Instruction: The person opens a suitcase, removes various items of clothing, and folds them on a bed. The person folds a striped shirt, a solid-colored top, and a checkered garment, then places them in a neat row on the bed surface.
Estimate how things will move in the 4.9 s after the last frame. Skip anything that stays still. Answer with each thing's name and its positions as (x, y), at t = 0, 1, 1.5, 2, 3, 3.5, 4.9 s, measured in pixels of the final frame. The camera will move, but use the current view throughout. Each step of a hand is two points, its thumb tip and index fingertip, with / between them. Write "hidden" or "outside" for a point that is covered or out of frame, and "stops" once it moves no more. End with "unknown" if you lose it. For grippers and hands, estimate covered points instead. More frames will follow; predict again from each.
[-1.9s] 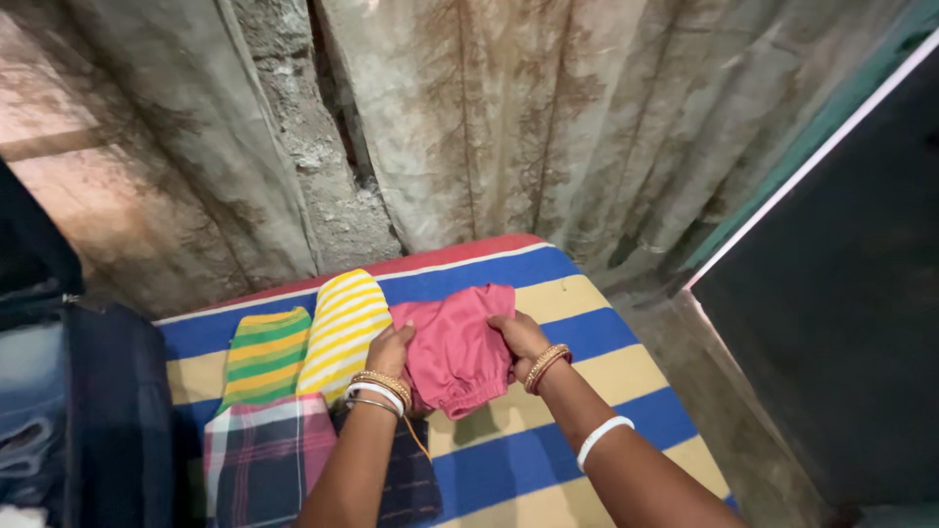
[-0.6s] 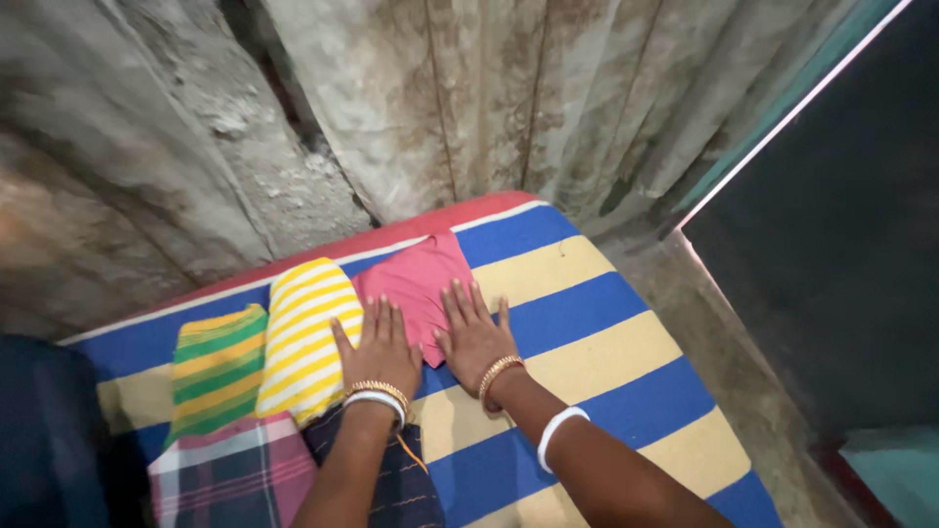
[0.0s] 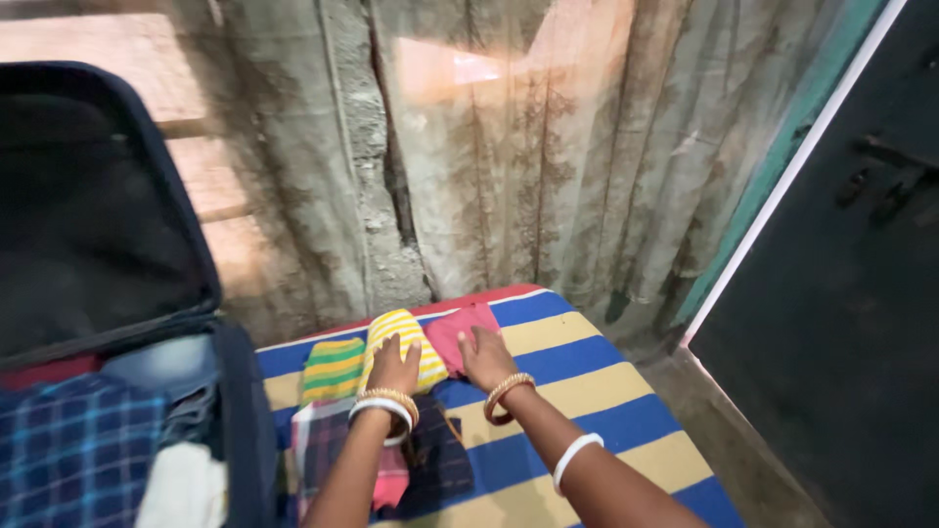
blue checkered garment: (73, 452) (73, 452) (73, 452) (73, 452) (73, 452) (61, 451) (123, 483)
left hand: (418, 343)/(395, 332) (241, 371)/(222, 365) (140, 420)/(132, 411) outside (79, 480)/(52, 434) (83, 503)/(57, 445) (107, 402)/(130, 410)
right hand: (459, 332)/(473, 325) (272, 368)/(295, 361) (176, 413)/(212, 397) (0, 460)/(72, 444) (112, 450)/(175, 396) (87, 457)/(151, 440) outside/(94, 409)

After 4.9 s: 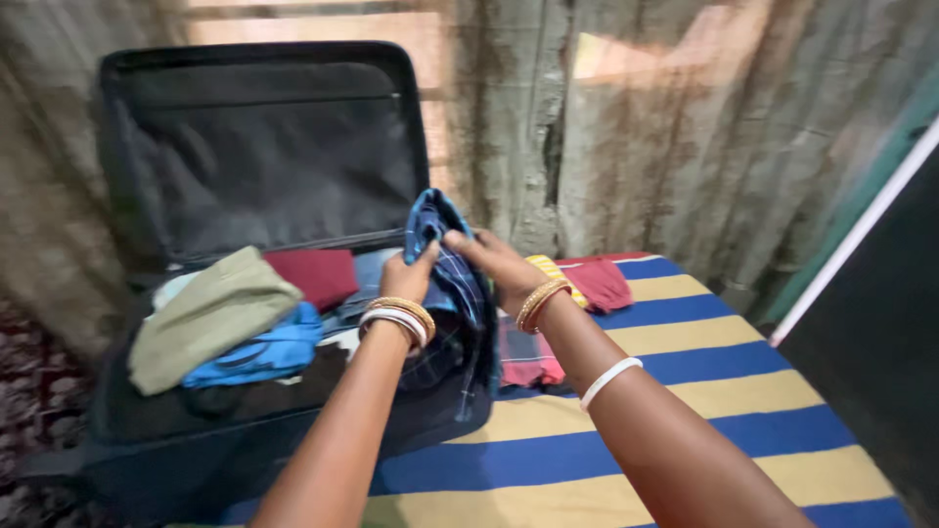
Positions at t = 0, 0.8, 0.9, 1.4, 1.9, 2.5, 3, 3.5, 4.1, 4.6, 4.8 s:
blue checkered garment: (446, 293) (584, 309) (585, 308) (584, 323) (587, 301) (563, 273) (561, 297) (552, 292) (563, 279) (583, 284) (579, 296)
left hand: (438, 244)/(433, 259) (556, 233)/(546, 235) (550, 228)/(539, 231) (563, 253)/(551, 237) (570, 219)/(551, 183) (526, 186)/(506, 168) (563, 240)/(563, 255) (508, 227)/(515, 223) (496, 197)/(507, 199) (518, 210)/(532, 210) (512, 211)/(526, 216)
right hand: (452, 240)/(451, 236) (619, 236)/(592, 260) (611, 252)/(589, 271) (569, 260)/(561, 246) (565, 207)/(557, 199) (568, 237)/(571, 230) (539, 220)/(546, 205) (606, 202)/(597, 203) (620, 208)/(596, 221) (637, 205)/(612, 214) (615, 225)/(601, 228)

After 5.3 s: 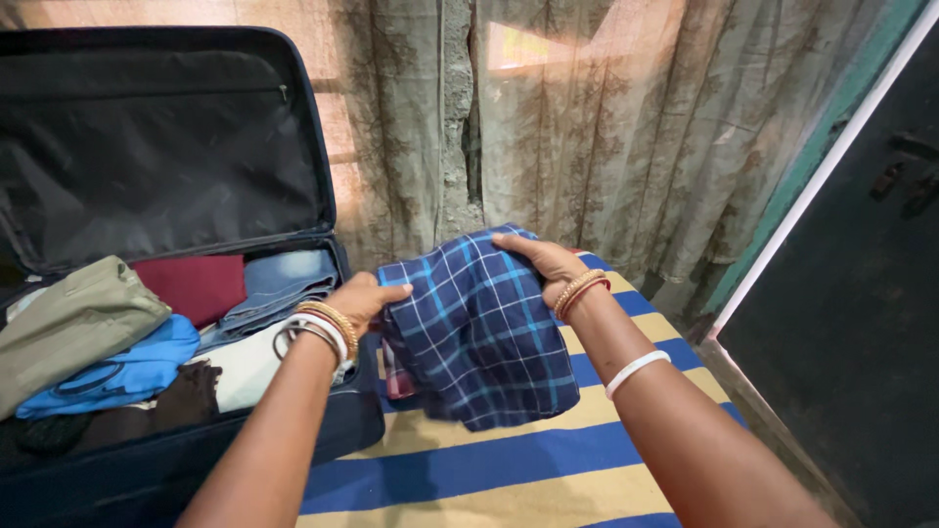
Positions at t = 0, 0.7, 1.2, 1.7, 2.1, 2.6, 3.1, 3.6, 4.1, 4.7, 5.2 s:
blue checkered garment: (477, 326) (451, 327) (446, 354) (435, 275) (412, 302) (423, 299) (424, 283) (429, 284) (470, 291) (473, 313) (467, 291)
left hand: (409, 284)/(410, 287) (413, 298)/(407, 262) (438, 285)/(436, 254) (378, 301)/(422, 316) (355, 292)/(415, 273) (397, 265)/(445, 263) (360, 280)/(376, 270) (356, 284)/(370, 276) (371, 308)/(375, 306) (418, 301)/(426, 298) (402, 294)/(416, 289)
right hand: (497, 240)/(493, 248) (480, 294)/(492, 254) (437, 311)/(444, 286) (459, 269)/(459, 251) (440, 281)/(439, 248) (434, 283)/(434, 260) (404, 298)/(406, 257) (488, 266)/(475, 274) (504, 256)/(501, 248) (466, 288)/(476, 243) (501, 250)/(492, 238)

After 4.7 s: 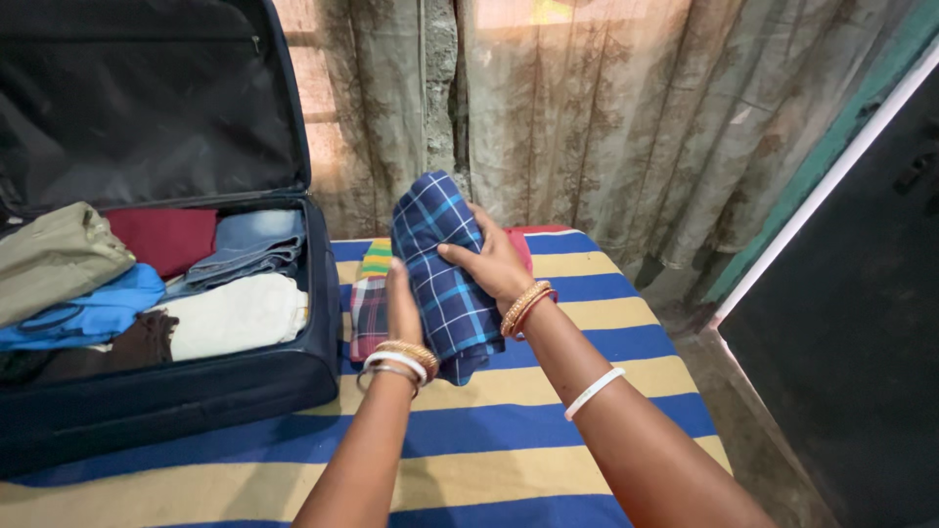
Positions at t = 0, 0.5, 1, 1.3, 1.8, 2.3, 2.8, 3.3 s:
blue checkered garment: (445, 276) (439, 252) (495, 277) (520, 296) (535, 304) stops
left hand: (390, 259)/(403, 259) (375, 251)/(393, 248) (463, 266)/(456, 258) (489, 288)/(484, 286) (512, 293)/(477, 264) (528, 292)/(522, 270) (530, 298)/(514, 269) (508, 303)/(485, 274)
right hand: (437, 249)/(454, 204) (476, 213)/(472, 200) (547, 261)/(548, 251) (563, 280)/(566, 268) (574, 297)/(597, 277) (527, 293)/(529, 269) (551, 290)/(557, 267) (561, 294)/(579, 275)

